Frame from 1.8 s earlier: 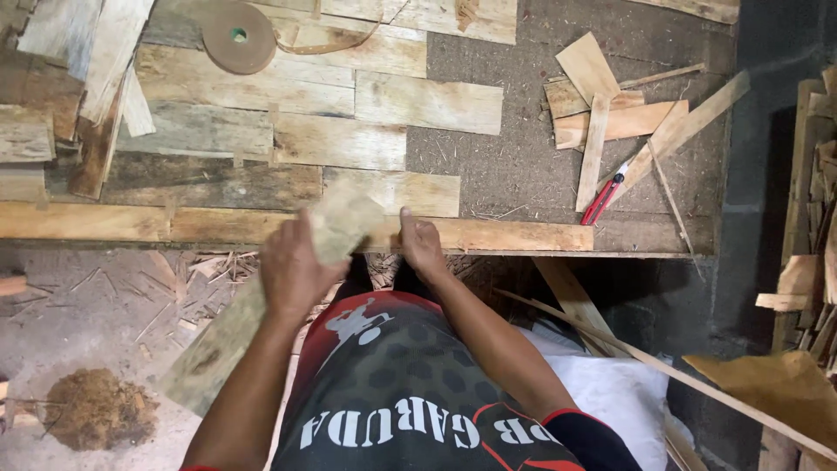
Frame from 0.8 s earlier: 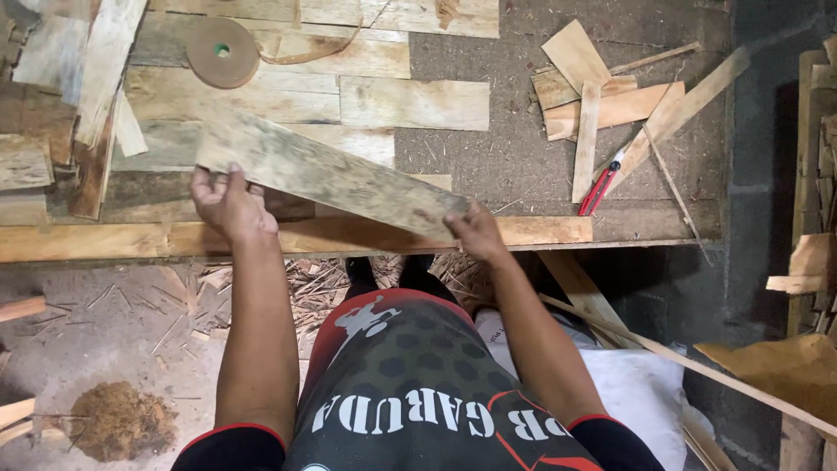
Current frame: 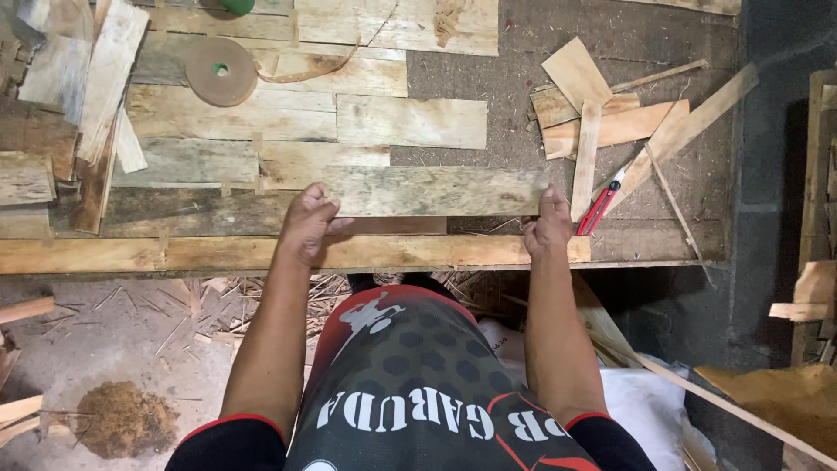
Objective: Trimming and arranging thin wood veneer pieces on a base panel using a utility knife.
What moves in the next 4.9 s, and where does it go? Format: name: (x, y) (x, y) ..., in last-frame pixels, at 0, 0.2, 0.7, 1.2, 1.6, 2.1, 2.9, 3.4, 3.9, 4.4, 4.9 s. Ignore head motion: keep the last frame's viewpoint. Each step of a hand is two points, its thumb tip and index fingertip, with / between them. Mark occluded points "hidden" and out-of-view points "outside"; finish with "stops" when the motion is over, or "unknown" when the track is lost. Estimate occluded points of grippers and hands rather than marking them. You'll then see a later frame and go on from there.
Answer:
long gray-speckled veneer strip: (434, 191) (443, 185) (438, 180) (404, 195) (413, 203) (428, 207) (463, 184) (478, 166) (476, 164) (471, 163) (469, 162)
short wide pale veneer offcut: (575, 73) (575, 73) (575, 73) (575, 73) (605, 31) (592, 7) (564, 18) stops
narrow pale veneer strip: (586, 160) (586, 160) (586, 160) (592, 140) (598, 114) (595, 84) stops
orange-tinted veneer strip: (615, 128) (615, 128) (615, 128) (615, 128) (638, 91) (623, 65) (600, 58) stops
brown-streaked veneer offcut: (556, 107) (556, 107) (556, 107) (556, 107) (576, 60) (559, 34) (538, 30) stops
thin wood sliver: (660, 75) (660, 75) (660, 75) (660, 75) (683, 53) (664, 38) (636, 33) stops
left hand: (338, 199)/(335, 188) (351, 200)/(339, 189) (353, 193)/(337, 181) (313, 220)/(306, 209) (328, 233)/(324, 220) (344, 225)/(338, 213) (368, 196)/(370, 184) (348, 194)/(356, 189) (362, 201)/(369, 180) stops
right hand: (549, 189)/(546, 187) (516, 200)/(507, 199) (539, 191)/(552, 185) (538, 159)/(589, 138) (551, 118)/(598, 99) (577, 120)/(615, 89) (457, 201)/(457, 205) (467, 183)/(469, 189) (465, 177)/(468, 185) (462, 177)/(465, 184) (459, 177)/(459, 184)

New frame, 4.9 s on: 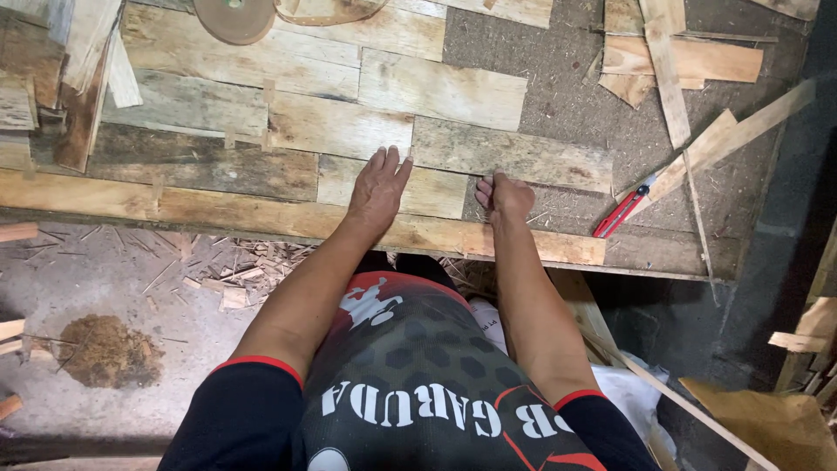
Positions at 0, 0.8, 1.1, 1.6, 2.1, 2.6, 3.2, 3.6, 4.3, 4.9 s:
left hand: (391, 184)/(407, 157) (392, 184)/(407, 157) (390, 184)/(407, 158) (392, 181)/(411, 156) (390, 165)/(419, 127) (389, 166)/(421, 128) (384, 161)/(419, 126) (392, 168)/(410, 142) (401, 166)/(409, 153) (389, 169)/(386, 152)
right hand: (498, 169)/(496, 176) (493, 171)/(498, 182) (502, 173)/(505, 183) (493, 173)/(503, 150) (491, 174)/(500, 158) (509, 175)/(503, 145) (519, 172)/(504, 153) (512, 171)/(506, 151) (509, 176)/(506, 142) (507, 195)/(510, 174)

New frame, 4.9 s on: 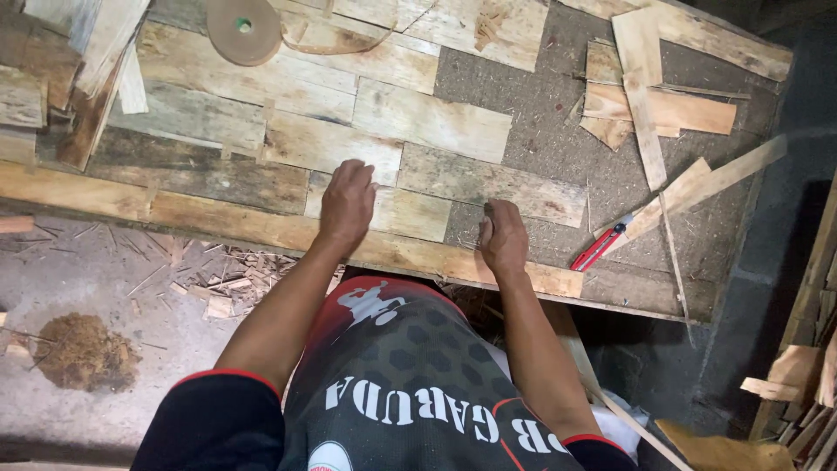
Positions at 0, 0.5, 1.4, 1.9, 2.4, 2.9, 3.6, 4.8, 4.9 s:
small piece of brown paper tape: hidden hidden (509, 19) (523, 35) (432, 174) (413, 181) (444, 202) (439, 218) (440, 217)
left hand: (374, 187)/(373, 170) (384, 244)/(369, 249) (397, 247)/(389, 242) (394, 232)/(384, 232) (436, 179)/(423, 170) (412, 172)/(411, 181) (351, 60)/(349, 53) outside outside
right hand: (488, 221)/(491, 200) (506, 135)/(510, 133) (505, 26)/(511, 25) (524, 40)/(524, 42) (438, 165)/(436, 162) (418, 180)/(417, 185) (442, 205)/(443, 209) (442, 219)/(440, 222) (444, 220)/(443, 224)

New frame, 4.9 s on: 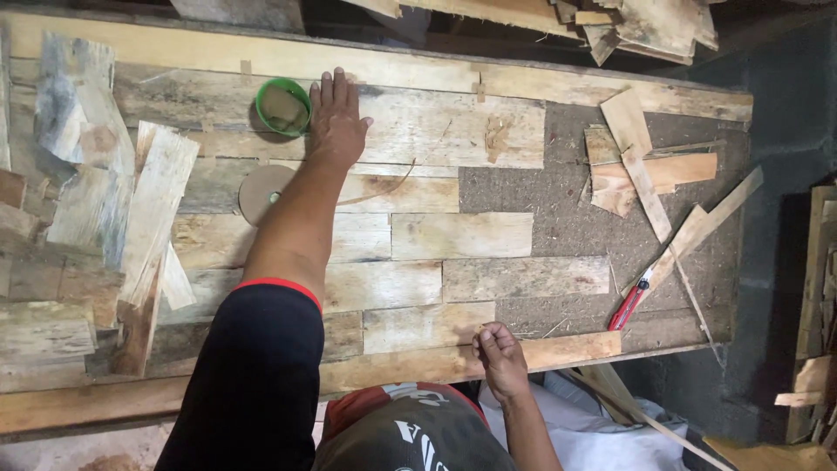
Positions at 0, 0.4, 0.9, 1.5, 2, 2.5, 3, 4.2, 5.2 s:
green cup with sponge: (282, 107) (282, 107) (282, 107) (282, 107) (282, 107) (282, 107) (282, 107) (276, 110) (251, 318)
small piece of brown paper tape: (479, 328) (481, 325) (486, 330) (489, 318) (494, 320) (495, 321) (494, 321) (494, 321) (473, 312)
left hand: (370, 118)/(350, 79) (368, 115)/(349, 75) (368, 110)/(347, 69) (482, 117)/(470, 75) (485, 111)/(476, 70) (487, 110)/(473, 64) (484, 107)/(485, 72) (311, 118)/(221, 69) (286, 286)/(195, 272)
right hand: (483, 332)/(482, 334) (485, 328)/(483, 331) (492, 331)/(491, 335) (494, 320)/(492, 323) (499, 324)/(497, 328) (500, 326)/(498, 329) (498, 326)/(497, 331) (499, 324)/(498, 326) (476, 309)/(477, 315)

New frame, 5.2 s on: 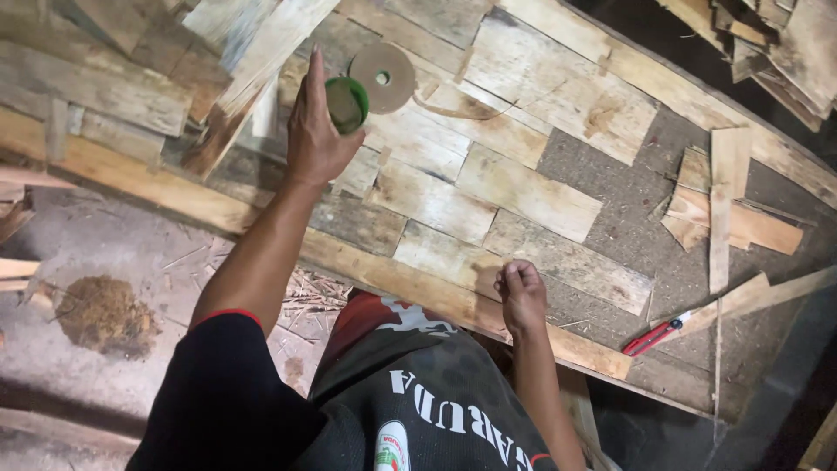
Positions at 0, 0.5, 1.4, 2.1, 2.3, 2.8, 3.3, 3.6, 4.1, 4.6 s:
green cup with sponge: (343, 106) (326, 150) (334, 141) (330, 134) (278, 117) (278, 117) (278, 117) (293, 128) (302, 128) (271, 128)
small piece of brown paper tape: (505, 264) (451, 235) (349, 140) (360, 145) (356, 157) (331, 176) (319, 139) (318, 128) (318, 132) (329, 217)
left hand: (366, 129)/(315, 48) (356, 161)/(299, 97) (351, 142)/(323, 121) (337, 132)/(329, 130) (332, 141)/(306, 120) (329, 169)/(325, 145) (308, 141)/(295, 118) (310, 128)/(292, 105) (309, 130)/(294, 109) (328, 216)/(324, 198)
right hand: (509, 263)/(507, 269) (449, 236)/(449, 240) (360, 142)/(362, 152) (372, 150)/(374, 159) (367, 160)/(371, 163) (343, 177)/(347, 178) (339, 155)/(355, 144) (329, 130)/(358, 132) (335, 123)/(345, 128) (340, 217)/(341, 218)

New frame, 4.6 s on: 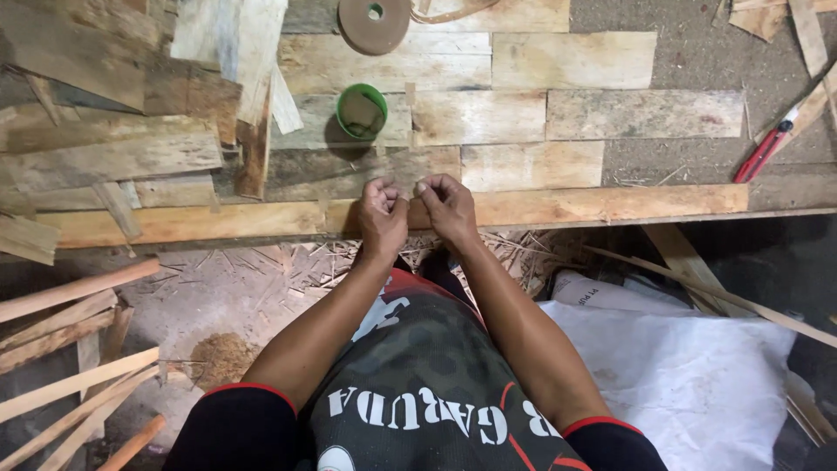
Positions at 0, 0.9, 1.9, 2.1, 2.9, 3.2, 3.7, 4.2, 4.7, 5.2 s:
small piece of brown paper tape: (407, 192) (450, 199) (440, 185) (438, 187) (437, 188) (437, 190) (437, 190) hidden hidden hidden
left hand: (404, 193)/(393, 179) (439, 232)/(433, 209) (452, 238)/(438, 197) (450, 237)/(436, 198) (452, 241)/(437, 198) (453, 246)/(436, 199) (443, 241)/(434, 201) (437, 242)/(431, 210) (358, 222)/(356, 216) (336, 200)/(333, 210)
right hand: (419, 185)/(419, 187) (462, 189)/(468, 194) (445, 179)/(449, 182) (443, 183)/(450, 183) (438, 179)/(464, 181) (437, 189)/(461, 176) (441, 190)/(462, 173) (466, 210)/(472, 197) (484, 262)/(487, 259) (461, 207)/(465, 205)

